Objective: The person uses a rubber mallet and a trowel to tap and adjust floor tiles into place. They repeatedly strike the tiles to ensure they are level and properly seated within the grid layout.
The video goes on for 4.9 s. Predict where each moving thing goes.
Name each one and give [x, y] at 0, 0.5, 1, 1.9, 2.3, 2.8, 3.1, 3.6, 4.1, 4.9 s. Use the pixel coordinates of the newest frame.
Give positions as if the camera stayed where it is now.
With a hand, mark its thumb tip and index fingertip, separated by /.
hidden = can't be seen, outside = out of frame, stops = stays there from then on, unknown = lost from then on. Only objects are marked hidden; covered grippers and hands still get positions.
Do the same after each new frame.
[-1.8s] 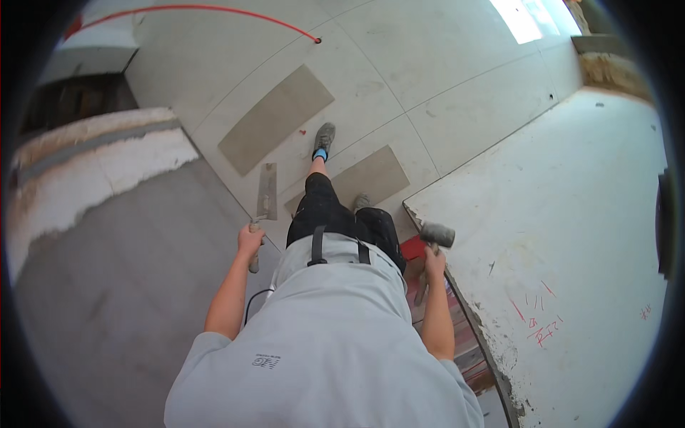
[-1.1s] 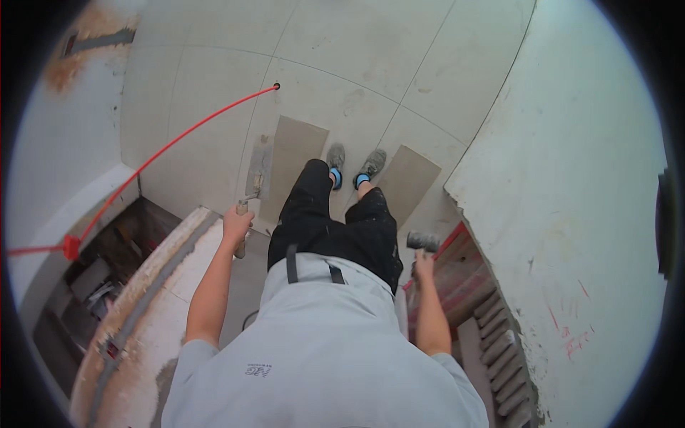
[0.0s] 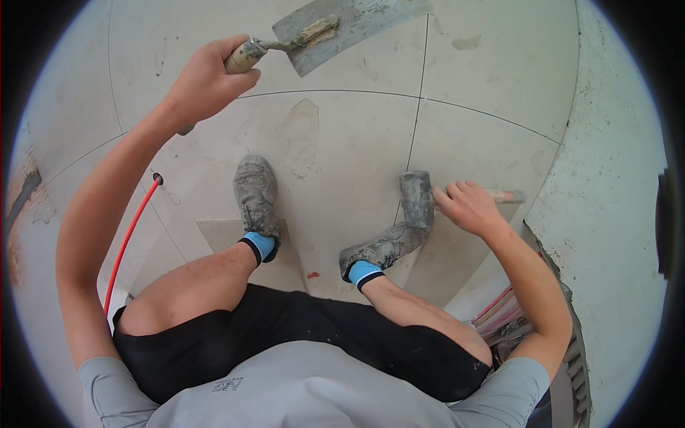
steel trowel with wooden handle: [310, 35] [332, 37] [338, 45] [355, 55] [348, 54] [346, 35] [332, 12] [303, 6] [409, 159] [418, 197]
rubber mallet with wooden handle: [425, 198] [430, 179] [439, 148] [510, 109] [493, 154] [488, 130] [492, 135] [492, 135] [493, 135] [482, 153]
left hand: [254, 74]/[242, 70] [280, 79]/[268, 76] [285, 85]/[278, 82] [302, 93]/[289, 89] [301, 93]/[295, 89] [299, 78]/[294, 76] [301, 59]/[289, 59] [281, 55]/[270, 58] [372, 182]/[360, 180] [403, 233]/[390, 218]
right hand: [444, 205]/[439, 191] [447, 187]/[447, 169] [453, 164]/[457, 147] [503, 123]/[503, 122] [483, 162]/[478, 167] [483, 145]/[486, 151] [432, 104]/[436, 98] [362, 157]/[369, 150] [488, 160]/[499, 156] [474, 170]/[474, 170]

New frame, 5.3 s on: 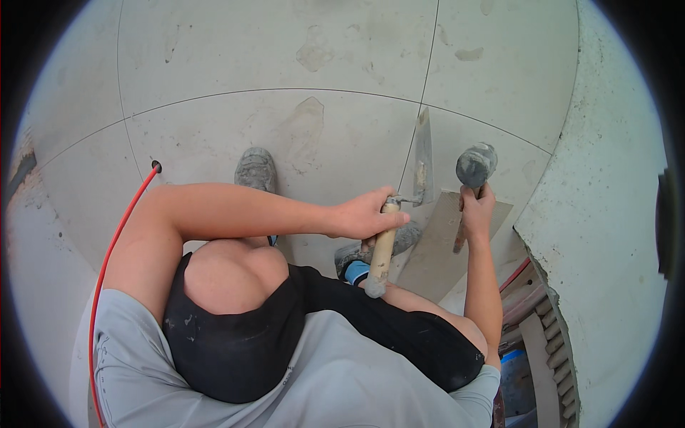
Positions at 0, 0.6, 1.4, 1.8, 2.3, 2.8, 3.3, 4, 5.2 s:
steel trowel with wooden handle: [418, 185] [425, 181] [424, 174] [429, 167] [431, 160] [424, 186] [381, 91] [307, 22] [261, 37]
rubber mallet with wooden handle: [475, 170] [479, 175] [456, 227] [460, 219] [474, 211] [489, 166] [453, 126] [533, 156] outside
left hand: [409, 218]/[394, 212] [417, 212]/[403, 207] [413, 206]/[398, 206] [425, 197]/[408, 202] [434, 187]/[420, 197] [373, 214]/[375, 198] [344, 134]/[339, 126] [295, 70]/[286, 68] [257, 81]/[248, 77]
right hand: [464, 185]/[466, 187] [465, 191]/[467, 189] [441, 230]/[448, 215] [445, 226]/[452, 211] [456, 212]/[462, 199] [472, 182]/[482, 179] [457, 147]/[463, 144] [527, 168]/[531, 168] outside

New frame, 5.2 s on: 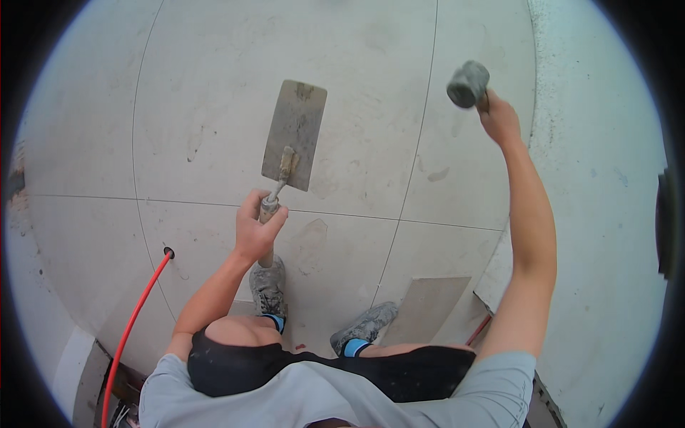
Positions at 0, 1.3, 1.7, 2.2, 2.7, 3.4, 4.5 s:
steel trowel with wooden handle: [286, 168] [281, 134] [335, 158] [420, 183] [417, 173] [420, 167] [427, 154]
rubber mallet with wooden handle: [471, 89] [430, 177] [443, 53] [474, 115] [476, 136] [473, 141] [477, 213]
left hand: [284, 210]/[275, 203] [279, 177]/[265, 169] [323, 203]/[309, 190] [406, 203]/[401, 211] [402, 187]/[401, 201] [408, 177]/[408, 196] [416, 160]/[416, 184]
right hand: [479, 102]/[485, 99] [449, 173]/[446, 165] [453, 62]/[460, 65] [468, 125]/[469, 138] [467, 147]/[467, 159] [466, 155]/[467, 167] [482, 216]/[495, 198]

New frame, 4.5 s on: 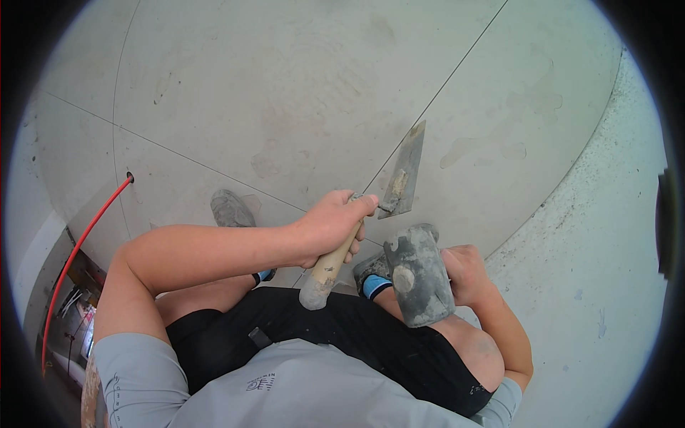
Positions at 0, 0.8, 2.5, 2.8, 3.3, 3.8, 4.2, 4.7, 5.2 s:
steel trowel with wooden handle: [395, 193] [396, 192] [399, 184] [400, 183] [407, 175] [410, 173] [427, 159] [366, 227] [119, 189]
rubber mallet with wooden handle: [421, 275] [423, 260] [418, 248] [427, 249] [434, 238] [441, 236] [467, 217] [543, 200] [377, 101]
left hand: [375, 197]/[368, 218] [377, 195]/[369, 216] [379, 186]/[371, 209] [381, 183]/[373, 208] [390, 179]/[382, 198] [403, 166]/[396, 186] [429, 141]/[424, 162] [346, 245]/[358, 241] [133, 211]/[134, 204]
right hand: [424, 280]/[447, 271] [428, 270]/[448, 262] [432, 262]/[443, 250] [431, 257]/[447, 249] [430, 264]/[438, 235] [429, 258]/[442, 231] [439, 247]/[451, 213] [515, 216]/[513, 226] [396, 134]/[382, 113]

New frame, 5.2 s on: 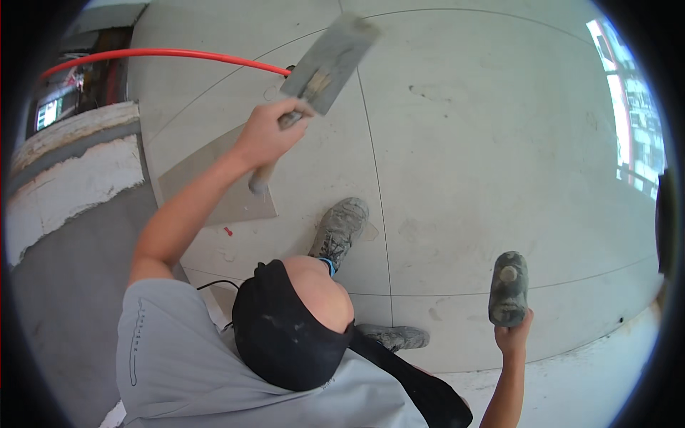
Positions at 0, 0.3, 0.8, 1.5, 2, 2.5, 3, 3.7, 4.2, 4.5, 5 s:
steel trowel with wooden handle: [315, 89] [279, 134] [277, 155] [281, 122] [295, 140] [305, 149] [296, 154] [265, 165] [274, 158] [288, 167] [275, 161]
rubber mallet with wooden handle: [510, 292] [504, 212] [406, 177] [385, 114] [391, 105] outside [401, 46] [268, 32] outside [315, 15] outside
left hand: [302, 126]/[306, 120] [273, 166]/[275, 162] [264, 191]/[266, 183] [278, 168]/[275, 160] [294, 186]/[291, 179] [304, 194]/[302, 185] [293, 194]/[292, 186] [272, 195]/[272, 190] [279, 190]/[278, 184] [288, 202]/[285, 195] [271, 200]/[270, 193]
right hand: [501, 312]/[505, 298] [510, 242]/[516, 230] [438, 192]/[441, 181] [418, 91]/[414, 87] [415, 83]/[408, 75] outside [426, 57]/[432, 53] [287, 36]/[297, 32] outside [342, 10]/[344, 1] outside

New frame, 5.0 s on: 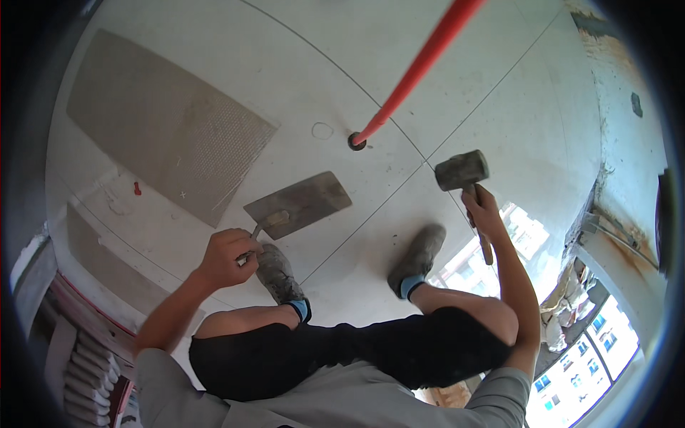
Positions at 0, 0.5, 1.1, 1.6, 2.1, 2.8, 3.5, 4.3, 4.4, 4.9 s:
steel trowel with wooden handle: [275, 219] [294, 244] [330, 238] [332, 234] [338, 239] [340, 232] [432, 213] [444, 171] stops
rubber mallet with wooden handle: [463, 178] [395, 95] [408, 114] [438, 92] [438, 92] [438, 92] [430, 88] [506, 151] [501, 153] [492, 155]
left hand: [251, 257]/[256, 255] [272, 281]/[278, 278] [304, 276]/[310, 272] [307, 274]/[313, 269] [312, 277]/[320, 272] [315, 271]/[322, 265] [425, 221]/[421, 228] [440, 180]/[442, 189] [438, 180]/[440, 189] [434, 179]/[438, 184]
right hand: [463, 196]/[463, 199] [393, 107]/[408, 122] [407, 128]/[419, 136] [419, 125]/[424, 121] [405, 128]/[407, 127] [402, 129]/[401, 124] [431, 111]/[439, 101] [491, 163]/[493, 171] [486, 166]/[488, 173] [478, 169]/[481, 176]

